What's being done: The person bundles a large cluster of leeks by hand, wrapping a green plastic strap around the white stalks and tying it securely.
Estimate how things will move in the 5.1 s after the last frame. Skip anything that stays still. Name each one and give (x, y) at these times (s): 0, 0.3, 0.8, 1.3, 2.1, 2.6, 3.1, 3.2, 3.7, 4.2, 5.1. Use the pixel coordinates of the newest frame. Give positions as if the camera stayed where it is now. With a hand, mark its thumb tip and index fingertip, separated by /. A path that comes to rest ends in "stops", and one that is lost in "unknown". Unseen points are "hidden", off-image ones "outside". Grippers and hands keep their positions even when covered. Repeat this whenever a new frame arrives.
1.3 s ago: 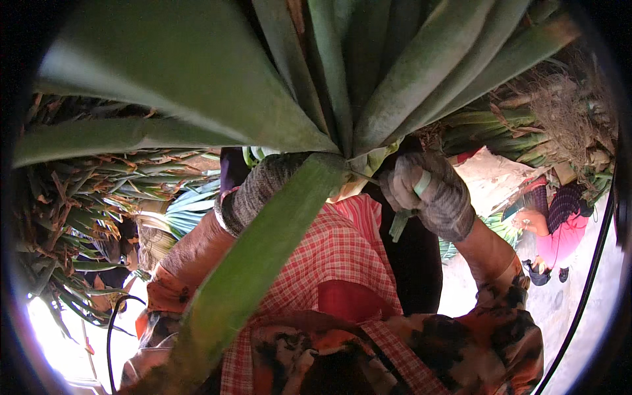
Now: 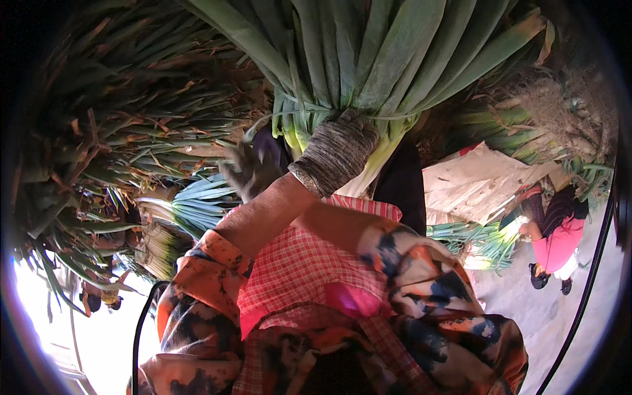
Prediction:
large bunch of leeks: (351, 89) (338, 87) (325, 74) (343, 82) (329, 81) (348, 97) (368, 102) (370, 98) (370, 100) (370, 81) (366, 84)
thin green tying strap: (321, 108) (308, 104) (296, 139) (377, 121) (371, 122) (386, 124) (381, 122) (376, 122) (376, 117) (379, 106) (374, 109)
left hand: (365, 149)/(369, 139) (370, 142)/(371, 130) (377, 133)/(377, 123) (364, 121)/(369, 121) (372, 163)/(373, 150) (359, 141)/(362, 138) (334, 103)/(339, 119) (331, 102)/(331, 116) (335, 99)/(326, 109) (344, 97)/(330, 99) (335, 95)/(330, 98)
right hand: (263, 164)/(246, 160) (330, 137)/(331, 133) (301, 120)/(308, 113) (328, 183)/(330, 182) (305, 127)/(308, 126) (409, 125)/(413, 127) (389, 154)/(397, 145) (390, 130)/(397, 120) (395, 119)/(402, 114) (396, 117)/(399, 106) (396, 145)/(392, 108)

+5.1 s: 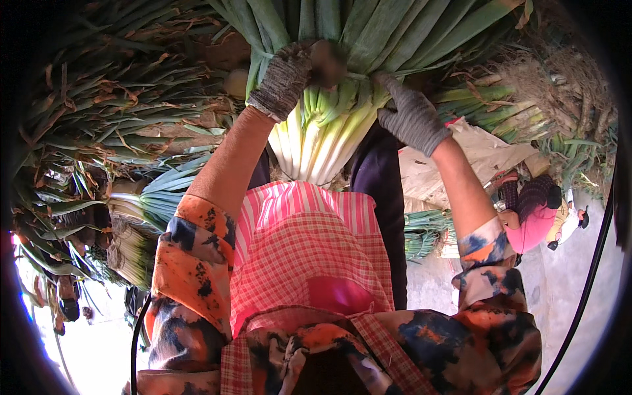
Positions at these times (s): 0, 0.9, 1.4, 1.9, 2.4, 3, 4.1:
large bunch of leeks: (351, 51) (347, 53) (337, 54) (332, 52) (329, 53) stops
thin green tying strap: (357, 76) (357, 79) (355, 85) (360, 84) (341, 89) (347, 71) (331, 94)
left hand: (319, 61)/(312, 66) (316, 51)/(317, 67) (333, 82)/(332, 75) (321, 83)/(326, 73) (330, 92)/(339, 73) (330, 85)/(337, 71) (328, 93)/(333, 83)
right hand: (379, 113)/(375, 76) (372, 97)/(375, 91) (367, 111)/(369, 98) (382, 108)/(374, 103) (348, 93)/(345, 81) (389, 64)/(380, 62) (340, 83)/(341, 68)

